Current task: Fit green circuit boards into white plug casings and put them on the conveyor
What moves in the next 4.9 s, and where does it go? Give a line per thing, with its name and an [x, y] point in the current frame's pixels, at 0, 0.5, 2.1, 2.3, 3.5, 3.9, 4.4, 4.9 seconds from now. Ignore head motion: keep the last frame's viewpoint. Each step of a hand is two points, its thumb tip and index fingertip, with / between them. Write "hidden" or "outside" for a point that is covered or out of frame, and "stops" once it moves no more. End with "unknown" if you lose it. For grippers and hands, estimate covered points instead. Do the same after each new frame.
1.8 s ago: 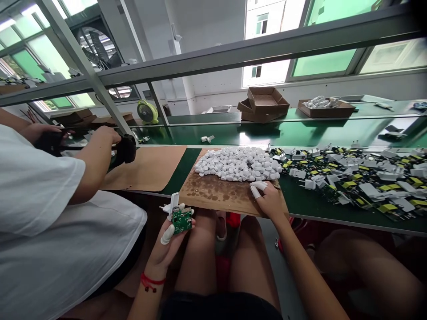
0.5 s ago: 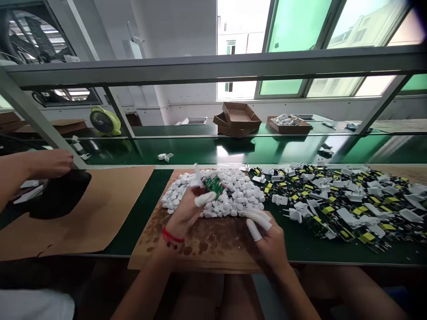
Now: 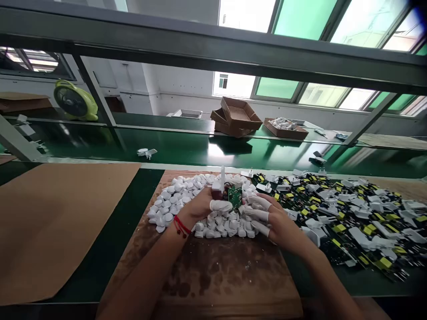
green circuit board with white plug: [230, 193] [208, 176] [212, 189] [214, 195] [210, 204] [208, 205] [209, 203] [218, 193]
small white cap: hidden hidden hidden [227, 202] [220, 211] [218, 210] [221, 209] [230, 197]
left hand: [235, 210]/[236, 194] [214, 187]/[219, 172] [216, 212]/[229, 183] [218, 222]/[236, 182] [214, 228]/[233, 196] [211, 230]/[233, 197] [212, 231]/[237, 200] [226, 209]/[237, 181]
right hand: [254, 221]/[242, 213] [259, 209]/[251, 204] unknown

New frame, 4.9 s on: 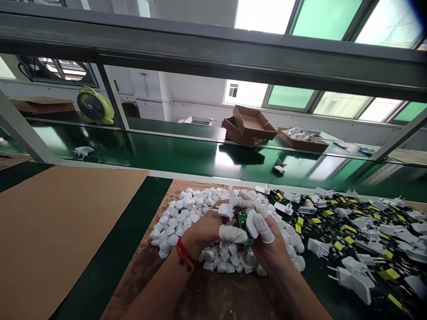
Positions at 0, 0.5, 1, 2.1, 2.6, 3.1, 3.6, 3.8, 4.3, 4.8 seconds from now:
green circuit board with white plug: [237, 218] [237, 210] [235, 209] [214, 180] [216, 182] [219, 183] [217, 185] [213, 188] [225, 195] [236, 212]
small white cap: [252, 224] [250, 214] [249, 210] hidden hidden hidden hidden hidden hidden hidden
left hand: [251, 246]/[261, 205] [252, 227]/[259, 201] [263, 230]/[259, 195] [229, 191]/[218, 179] [233, 196]/[223, 183] [233, 196]/[223, 184] [232, 200]/[220, 183] [230, 198]/[219, 183] [227, 209]/[228, 184] [238, 228]/[238, 183]
right hand: [253, 215]/[243, 205] [252, 211]/[249, 188] [249, 211]/[245, 185] [246, 230]/[231, 214] [243, 230]/[235, 229] [245, 235]/[235, 230] [252, 236]/[236, 232] [251, 232]/[232, 217] [263, 200]/[261, 193] [268, 210]/[266, 199]

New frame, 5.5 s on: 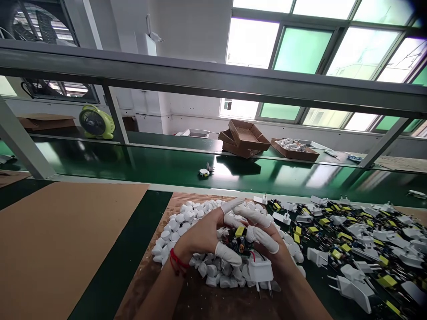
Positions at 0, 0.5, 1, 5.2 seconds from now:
green circuit board with white plug: [244, 249] [242, 251] [252, 250] [188, 187]
left hand: [243, 275]/[244, 194] [234, 272]/[241, 194] [240, 282]/[243, 196] [170, 187]/[174, 176]
right hand: [253, 232]/[245, 221] [263, 255]/[243, 228] [256, 249]/[246, 238] [240, 232]/[230, 236]

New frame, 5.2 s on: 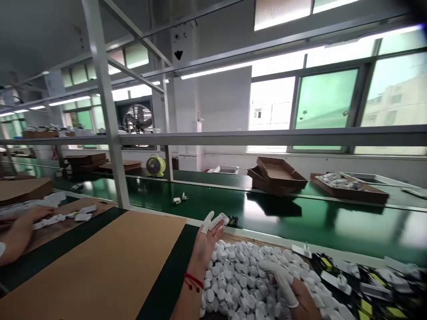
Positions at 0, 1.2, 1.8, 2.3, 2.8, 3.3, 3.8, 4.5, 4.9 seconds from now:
green circuit board with white plug: [223, 221] [202, 205] stops
green circuit board with white plug: hidden [313, 243] [268, 263] [237, 229] [239, 230] [239, 232] [245, 235] stops
left hand: [208, 221]/[211, 211] [273, 258]/[272, 242] [276, 263]/[275, 254] [230, 225]/[236, 216] [234, 226]/[240, 219] [235, 228]/[243, 222] [241, 233]/[248, 227] [238, 228]/[243, 222] [242, 229]/[244, 223]
right hand: [273, 278]/[266, 283] [326, 247]/[323, 245] [305, 251]/[303, 240] unknown

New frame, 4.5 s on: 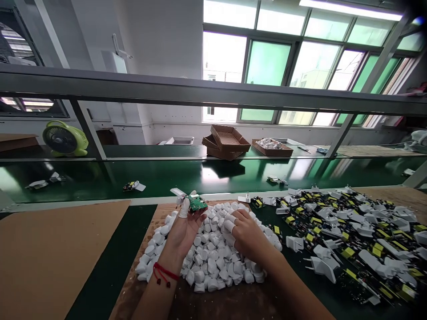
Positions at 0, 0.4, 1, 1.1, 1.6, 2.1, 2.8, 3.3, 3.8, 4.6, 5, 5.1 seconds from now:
green circuit board with white plug: [193, 203] [194, 203] [210, 213] [214, 219] [216, 223] [217, 237] [218, 244] [219, 253] [220, 240] [220, 231] [216, 227] [218, 230]
small white cap: hidden hidden [238, 213] [236, 217] [230, 230] [232, 245] [232, 252] [232, 263] [234, 248] [232, 231] [230, 226] [233, 229]
left hand: [189, 200]/[194, 193] [193, 200]/[196, 193] [218, 227]/[210, 205] [222, 238]/[212, 203] [222, 246]/[214, 208] [231, 267]/[234, 216] [231, 277]/[237, 222] [226, 292]/[240, 231] [235, 270]/[238, 216] [226, 238]/[231, 214] [234, 239]/[231, 214] [240, 248]/[233, 214]
right hand: [237, 235]/[231, 238] [233, 225]/[229, 228] [240, 212]/[238, 207] [238, 217]/[237, 210] [232, 231]/[228, 211] [235, 250]/[218, 215] [234, 262]/[212, 225] [234, 262]/[216, 237] [230, 237]/[211, 221] [234, 232]/[218, 202] [233, 233]/[220, 200] [234, 236]/[220, 200]

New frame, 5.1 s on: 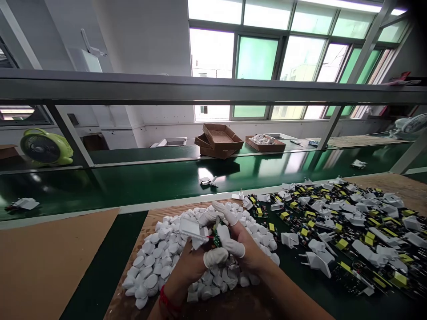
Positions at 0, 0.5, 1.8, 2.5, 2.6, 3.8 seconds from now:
green circuit board with white plug: [207, 236] [203, 231] [188, 213] [210, 268] [210, 269] [220, 262]
small white cap: [223, 234] [217, 227] hidden hidden hidden hidden
left hand: [231, 255]/[224, 217] [222, 242]/[215, 208] [201, 218]/[189, 202] [204, 299]/[214, 209] [204, 301]/[214, 208] [204, 289]/[209, 201]
right hand: [223, 242]/[210, 203] [225, 224]/[211, 205] [222, 220]/[219, 226] [224, 255]/[215, 255] [222, 259]/[208, 248] [229, 243]/[205, 235]

